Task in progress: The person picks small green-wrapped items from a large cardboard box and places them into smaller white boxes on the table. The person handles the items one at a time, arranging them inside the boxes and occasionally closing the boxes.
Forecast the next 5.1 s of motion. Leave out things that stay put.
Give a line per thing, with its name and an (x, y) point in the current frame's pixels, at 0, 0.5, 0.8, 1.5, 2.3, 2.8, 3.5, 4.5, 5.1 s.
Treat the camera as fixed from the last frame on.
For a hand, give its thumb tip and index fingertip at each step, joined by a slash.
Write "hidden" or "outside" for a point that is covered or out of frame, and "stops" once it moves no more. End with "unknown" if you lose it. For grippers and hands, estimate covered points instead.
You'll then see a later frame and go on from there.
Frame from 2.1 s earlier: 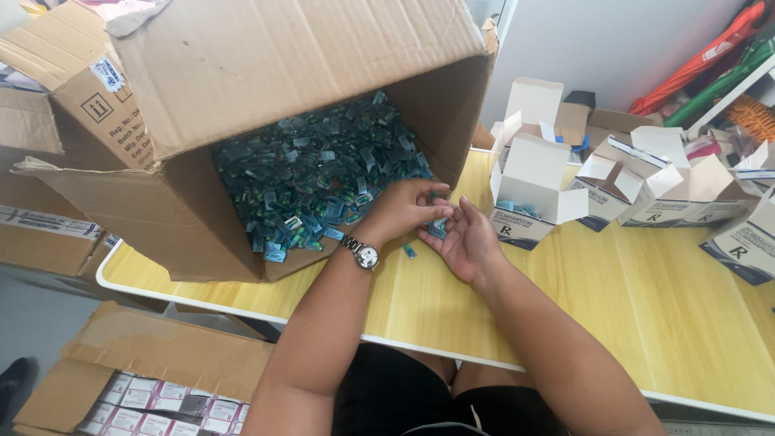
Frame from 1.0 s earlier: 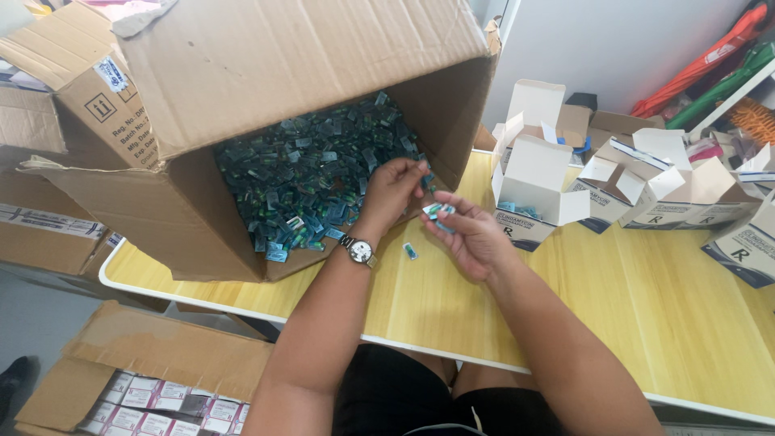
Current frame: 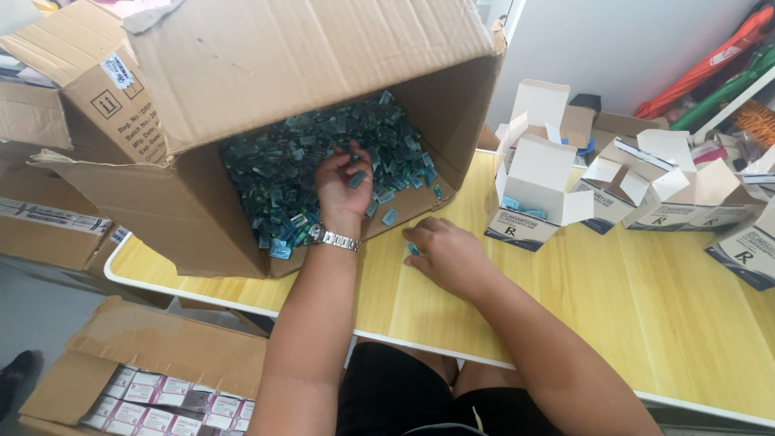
bunch of green-wrapped packets: (355, 173) (439, 223) (441, 221) (440, 223) (434, 228) (440, 219) hidden hidden hidden
bunch of green-wrapped packets: hidden hidden hidden hidden hidden hidden hidden (435, 208) (441, 226)
left hand: (347, 154)/(338, 145) (450, 182)/(462, 187) (400, 197)/(394, 170) (427, 191)/(427, 188) (426, 188)/(437, 170) (410, 191)/(412, 169) (383, 174)/(376, 158) (439, 178)/(449, 184) (437, 179)/(445, 185)
right hand: (410, 262)/(409, 236) (463, 196)/(438, 203) (480, 193)/(438, 201) (482, 191)/(435, 202) (474, 192)/(427, 206) (449, 205)/(437, 198) (510, 186)/(515, 165) (466, 196)/(432, 209) (470, 198)/(435, 203)

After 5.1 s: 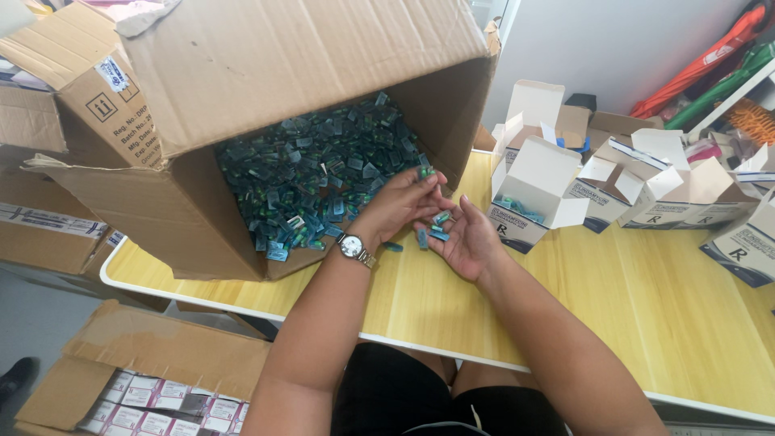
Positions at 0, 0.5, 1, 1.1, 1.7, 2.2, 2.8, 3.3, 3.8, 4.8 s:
green-wrapped packet: (394, 247) (394, 247) (394, 247) (394, 247) (394, 247) (394, 247) (422, 208) hidden hidden hidden
green-wrapped packet: (423, 239) (416, 258) (416, 258) (416, 258) (416, 258) (416, 258) hidden hidden hidden hidden
left hand: (433, 178)/(441, 184) (437, 204)/(443, 206) (434, 224)/(448, 199) (431, 214)/(438, 192) (432, 206)/(435, 209) (378, 239)/(385, 230) (419, 208)/(415, 205) (410, 192)/(419, 177) (384, 171)/(388, 167) (421, 194)/(434, 182)
right hand: (466, 196)/(431, 202) (469, 194)/(433, 202) (458, 196)/(430, 205) (448, 202)/(436, 202) (527, 184)/(513, 161) (456, 223)/(452, 212) (422, 231)/(415, 221) (460, 196)/(423, 210) (463, 195)/(424, 210) (449, 201)/(434, 203)

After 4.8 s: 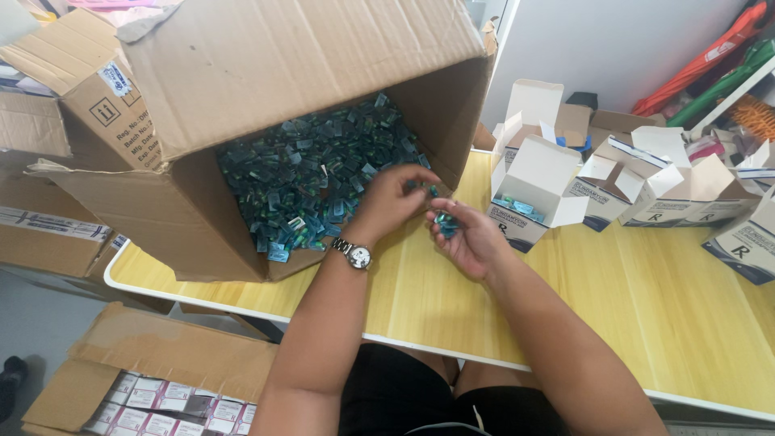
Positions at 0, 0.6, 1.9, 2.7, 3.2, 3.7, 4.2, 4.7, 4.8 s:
small white Rx box: (523, 217) (523, 217) (498, 194) (503, 193) (503, 193) (503, 193) (499, 193) (502, 211) (504, 219)
handful of green-wrapped packets: hidden hidden (418, 185) (430, 204) (426, 200) (437, 211) (444, 221) stops
left hand: (423, 193)/(436, 182) (384, 185)/(383, 171) (412, 173)/(421, 168) (437, 198)/(440, 191) (430, 191)/(433, 186) (444, 204)/(449, 201) (451, 218)/(454, 215) (449, 213)/(453, 210) (448, 211)/(452, 208)
right hand: (450, 200)/(435, 202) (522, 163)/(523, 153) (515, 197)/(498, 186) (454, 201)/(423, 218) (435, 231)/(429, 221) (514, 167)/(520, 165) (527, 184)/(514, 169) (505, 189)/(509, 159) (508, 185)/(511, 156)

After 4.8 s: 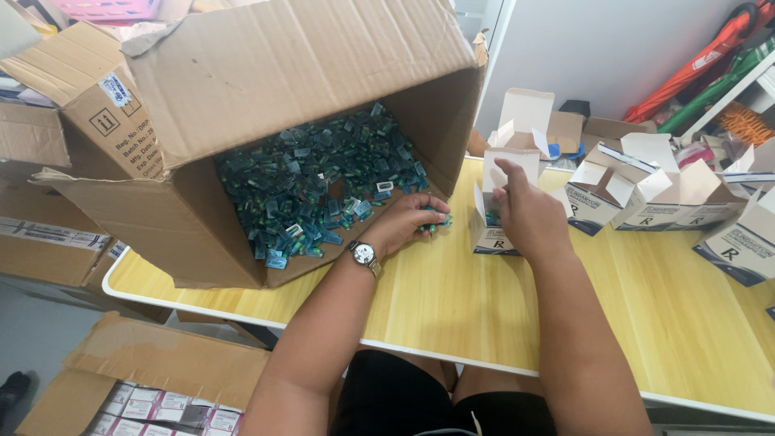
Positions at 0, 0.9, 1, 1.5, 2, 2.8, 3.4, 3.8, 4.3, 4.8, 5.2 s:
handful of green-wrapped packets: (435, 222) (438, 211) (439, 214) (438, 216) (435, 221) (440, 215) (441, 221) (440, 225) (438, 228) (444, 244) (441, 236)
left hand: (442, 216)/(446, 213) (446, 196)/(449, 193) (449, 197)/(453, 197) (449, 196)/(462, 191) (447, 192)/(459, 197) (439, 188)/(462, 202) (446, 190)/(474, 204) (449, 195)/(469, 209) (451, 197)/(469, 208) (462, 208)/(478, 219) (449, 189)/(469, 214)
right hand: (500, 190)/(502, 162) (491, 185)/(499, 185) (494, 196)/(508, 185) (486, 191)/(496, 190) (445, 235)/(446, 212) (498, 197)/(512, 175) (512, 190)/(517, 187) (463, 226)/(461, 209) (520, 200)/(527, 190) (459, 235)/(464, 218) (513, 195)/(525, 184)

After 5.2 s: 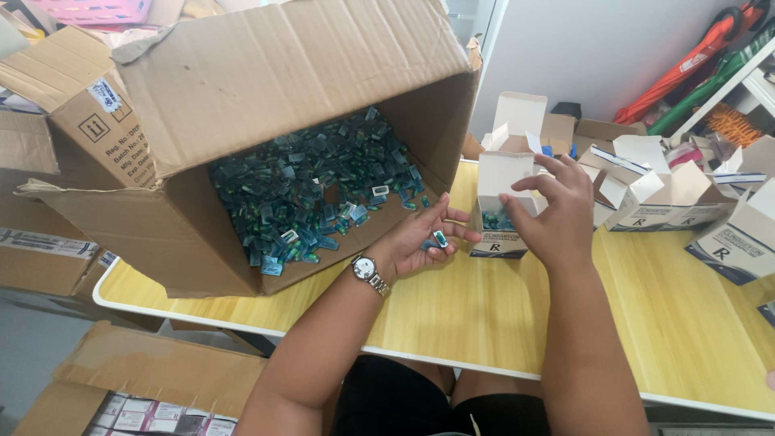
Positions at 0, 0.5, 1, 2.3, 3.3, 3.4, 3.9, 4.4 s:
small white Rx box: (498, 228) (498, 228) (498, 228) (476, 217) (483, 218) stops
left hand: (442, 194)/(462, 219) (429, 189)/(450, 204) (425, 183)/(451, 206) (368, 180)/(358, 173) (402, 176)/(415, 183) (401, 176)/(413, 183) (395, 180)/(408, 189) (405, 186)/(417, 194)
right hand: (505, 199)/(517, 188) (431, 247)/(432, 225) (492, 200)/(500, 180) (456, 227)/(442, 202) (436, 215)/(409, 242) (436, 216)/(408, 241) (411, 242)/(415, 243) (455, 211)/(472, 188)

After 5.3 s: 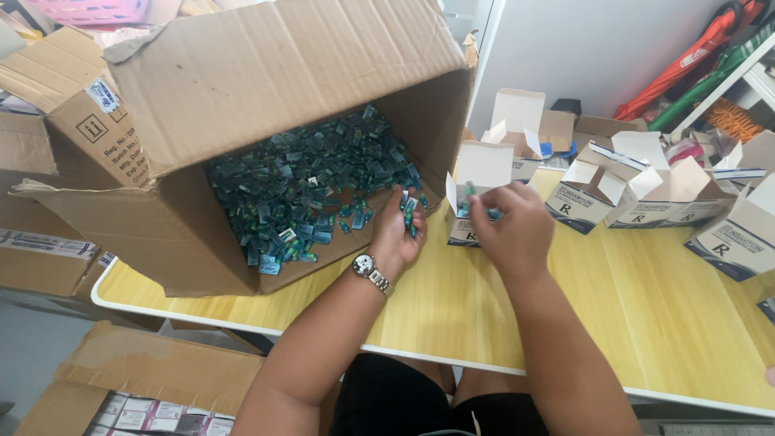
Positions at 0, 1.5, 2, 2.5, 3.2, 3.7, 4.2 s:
handful of green-wrapped packets: (409, 213) (421, 212) (431, 216) (428, 214) (443, 208) (447, 204) (448, 215)
left hand: (399, 187)/(412, 193) (412, 192)/(426, 198) (428, 192)/(441, 204) (425, 189)/(438, 199) (446, 196)/(458, 208) (454, 201)/(469, 206) (465, 216)/(471, 210)
right hand: (471, 200)/(483, 207) (424, 241)/(418, 222) (476, 190)/(489, 179) (443, 221)/(452, 213) (457, 209)/(467, 192) (483, 195)/(493, 188) (481, 194)/(489, 189)

